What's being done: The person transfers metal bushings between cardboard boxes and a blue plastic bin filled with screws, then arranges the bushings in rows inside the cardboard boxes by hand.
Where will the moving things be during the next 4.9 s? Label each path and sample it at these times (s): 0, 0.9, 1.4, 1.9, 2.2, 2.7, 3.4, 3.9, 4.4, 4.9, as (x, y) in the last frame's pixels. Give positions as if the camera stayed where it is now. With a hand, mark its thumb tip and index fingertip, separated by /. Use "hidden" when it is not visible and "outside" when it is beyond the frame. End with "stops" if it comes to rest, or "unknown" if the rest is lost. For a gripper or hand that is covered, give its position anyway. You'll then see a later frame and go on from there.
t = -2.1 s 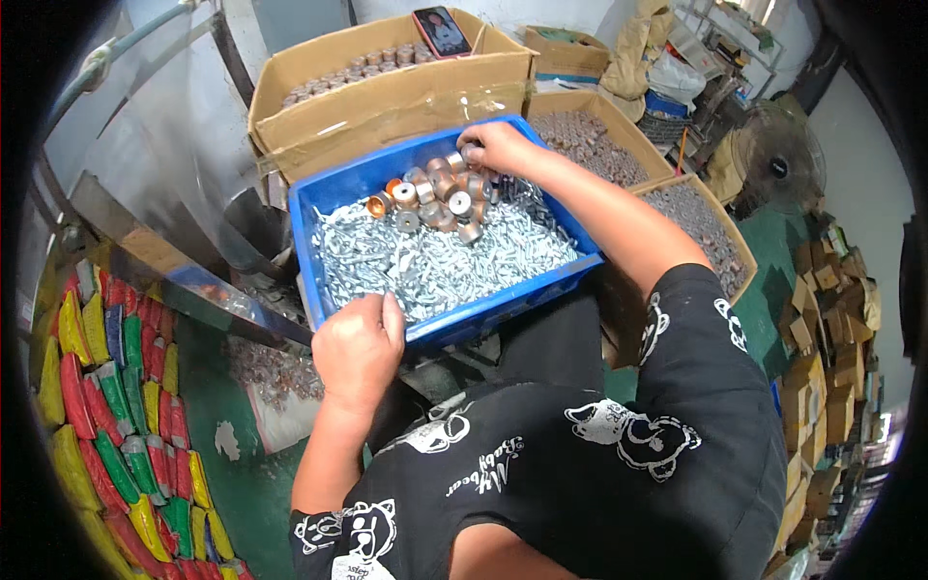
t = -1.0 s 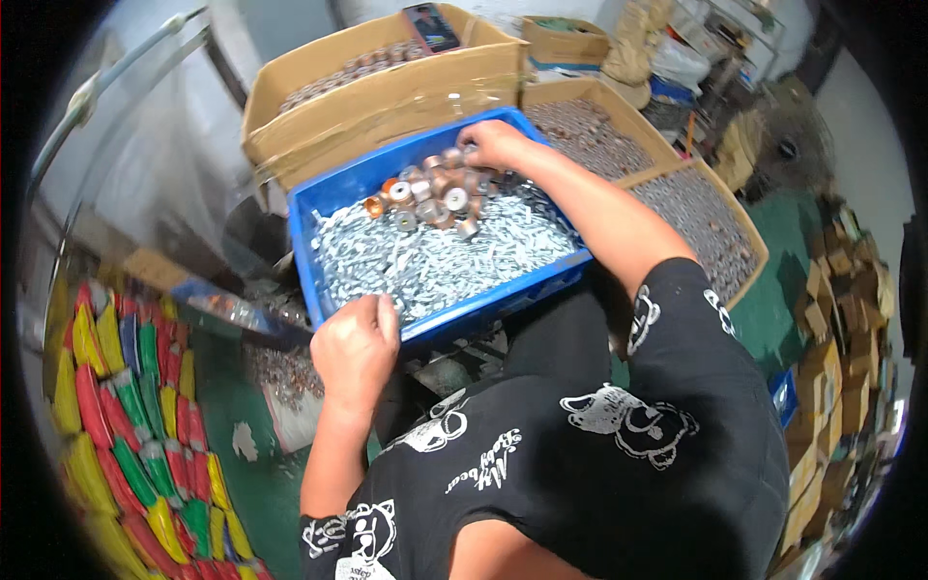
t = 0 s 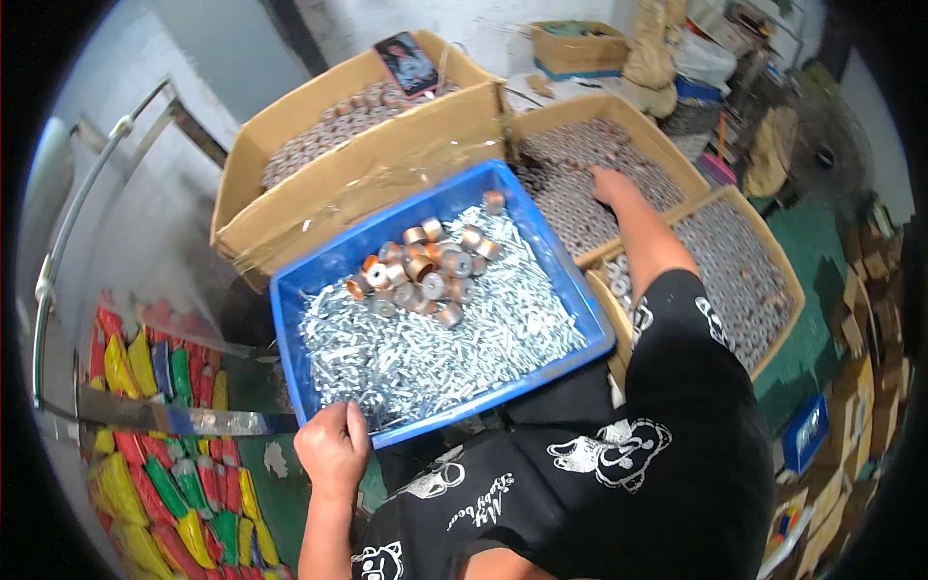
copper and silver bushing: (423, 177) (238, 297) hidden hidden hidden hidden hidden hidden hidden hidden
copper and silver bushing: hidden hidden (499, 256) (499, 256) (499, 256) (479, 222) hidden hidden hidden hidden
left hand: (351, 406)/(347, 427) (359, 397)/(357, 413) (358, 396)/(358, 407) (356, 394)/(354, 408) (355, 395)/(355, 409) (361, 396)/(362, 409) (380, 405)/(381, 406) (365, 400)/(362, 412) (342, 393)/(335, 406) (340, 392)/(332, 408)
right hand: (599, 186)/(589, 169) (220, 296)/(226, 273) (520, 279)/(525, 260) (536, 290)/(529, 284) (526, 285)/(522, 278) (469, 224)/(464, 235) (285, 280)/(300, 273) (287, 279)/(284, 270) (727, 255)/(721, 249) (677, 219)/(679, 212)

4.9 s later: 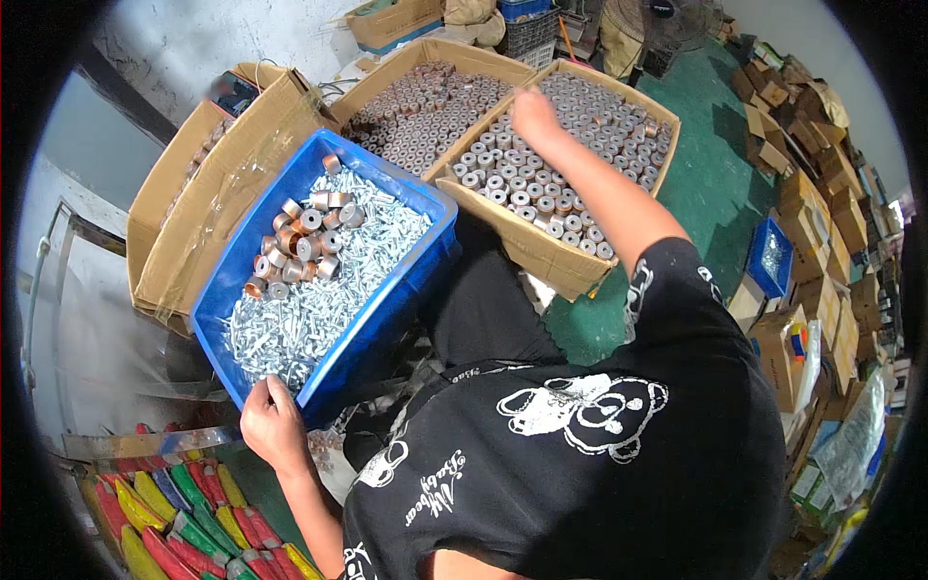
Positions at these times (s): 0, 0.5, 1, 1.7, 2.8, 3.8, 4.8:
left hand: (269, 375)/(273, 396) (271, 375)/(278, 397) (278, 383)/(285, 402) (282, 375)/(289, 395) (291, 365)/(296, 384) unknown
right hand: (518, 107)/(519, 101) (526, 67)/(520, 72) (441, 111)/(440, 111) (317, 148)/(322, 145) (352, 160)/(356, 157) (300, 282)/(301, 274) (376, 292)/(356, 299)

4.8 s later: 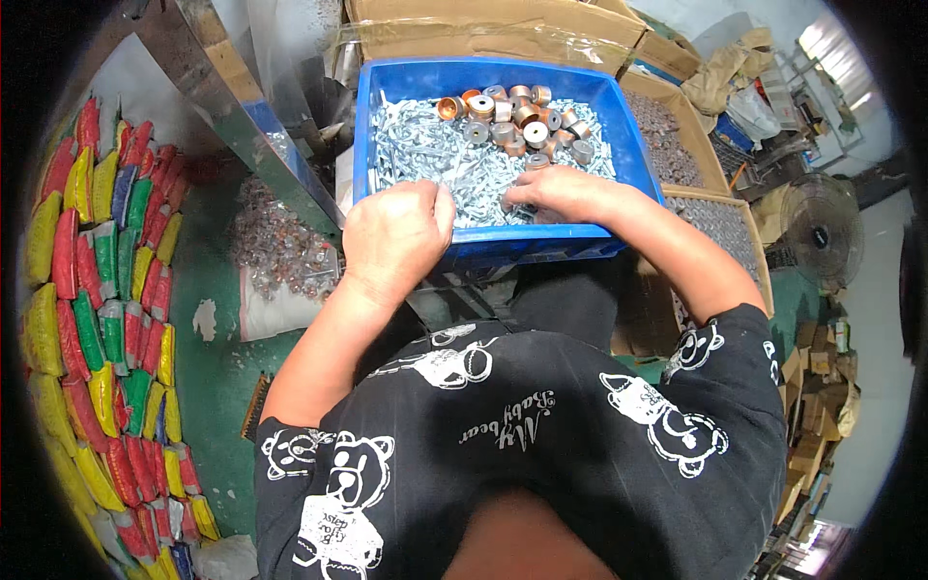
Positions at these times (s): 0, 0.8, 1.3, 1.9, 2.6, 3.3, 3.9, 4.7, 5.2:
left hand: (443, 190)/(426, 211) (468, 201)/(462, 207) (464, 206)/(455, 212) (437, 198)/(417, 210) (412, 191)/(390, 208) (408, 192)/(393, 213) (418, 198)/(405, 218) (421, 200)/(408, 218) (426, 204)/(416, 215)
right hand: (539, 216)/(519, 205) (503, 142)/(497, 140) (454, 122)/(464, 122) (625, 120)/(613, 111) (684, 203)/(683, 196) (680, 146)/(674, 140) (660, 148)/(656, 142) (664, 144)/(664, 145) (665, 128)/(663, 133)

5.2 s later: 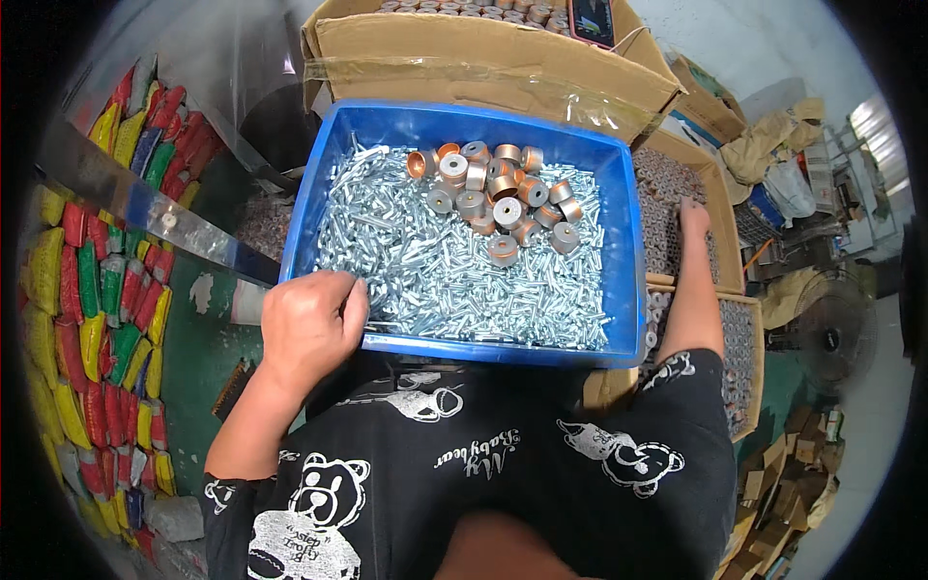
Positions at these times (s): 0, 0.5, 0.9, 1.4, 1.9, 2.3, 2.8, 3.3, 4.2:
copper and silver bushing: hidden hidden hidden hidden (539, 146) (295, 103) hidden hidden hidden
left hand: (356, 287)/(345, 296) (366, 283)/(349, 299) (379, 289)/(359, 301) (379, 290)/(358, 302) (373, 286)/(351, 300) (378, 283)/(363, 296) (342, 499)/(357, 496) unknown
right hand: (685, 198)/(682, 203) (523, 138)/(517, 136) (515, 150)/(514, 143) (548, 197)/(545, 171) (537, 155)/(537, 151) (298, 97)/(306, 103) (555, 292)/(549, 271) (548, 314)/(536, 284) (581, 240)/(575, 252)

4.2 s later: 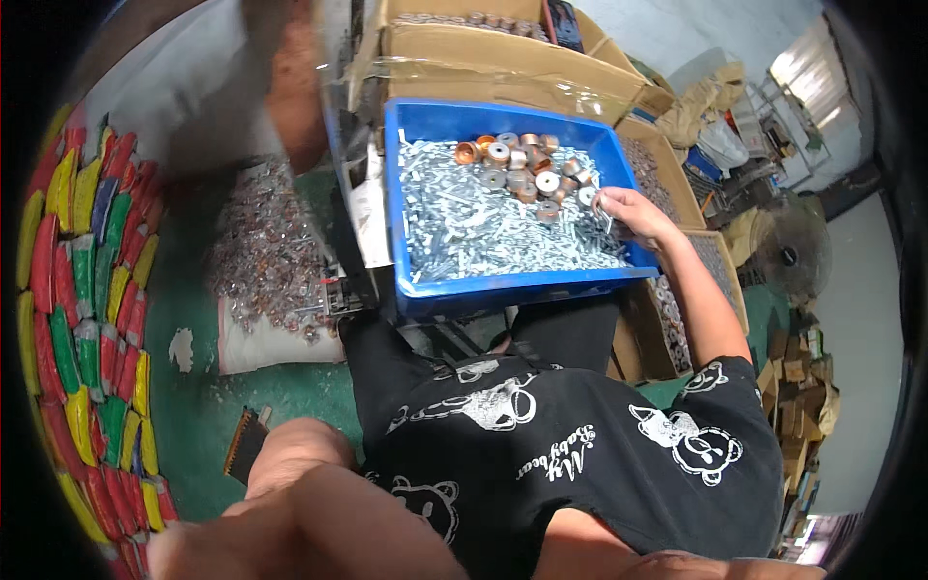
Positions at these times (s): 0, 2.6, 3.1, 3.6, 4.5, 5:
small bunch of silver screws: (606, 219) (350, 119) hidden hidden hidden hidden
right hand: (601, 196)/(595, 208) (357, 84)/(351, 77) (680, 195)/(669, 184) (732, 297)/(732, 294) (639, 285)/(636, 273) (681, 238)/(670, 230)

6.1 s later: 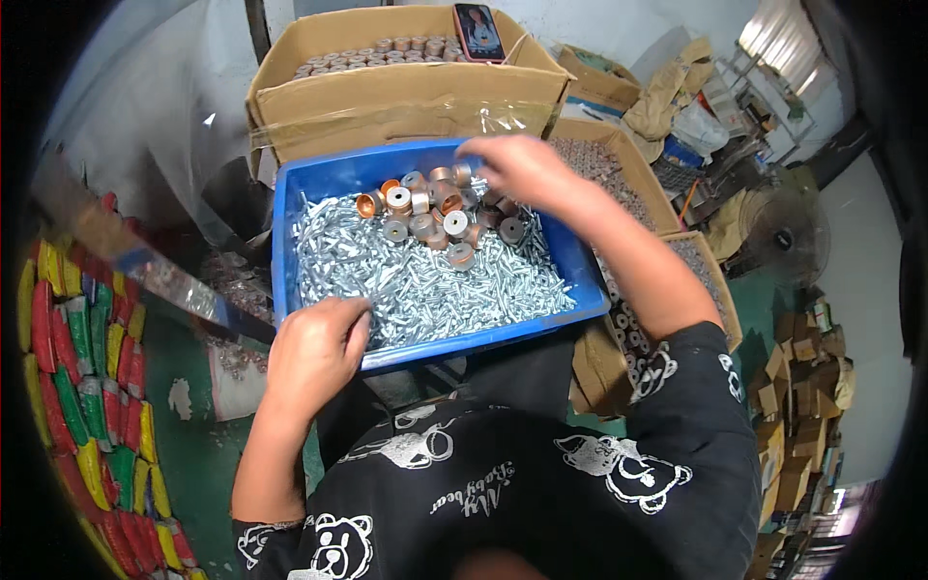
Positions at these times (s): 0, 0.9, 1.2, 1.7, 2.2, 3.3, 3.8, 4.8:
right hand: (481, 170)/(471, 158) (471, 196)/(466, 182) (467, 200)/(455, 182) (470, 199)/(458, 178) (463, 203)/(458, 185) (511, 292)/(495, 272) (512, 292)/(501, 280) (433, 249)/(430, 240)

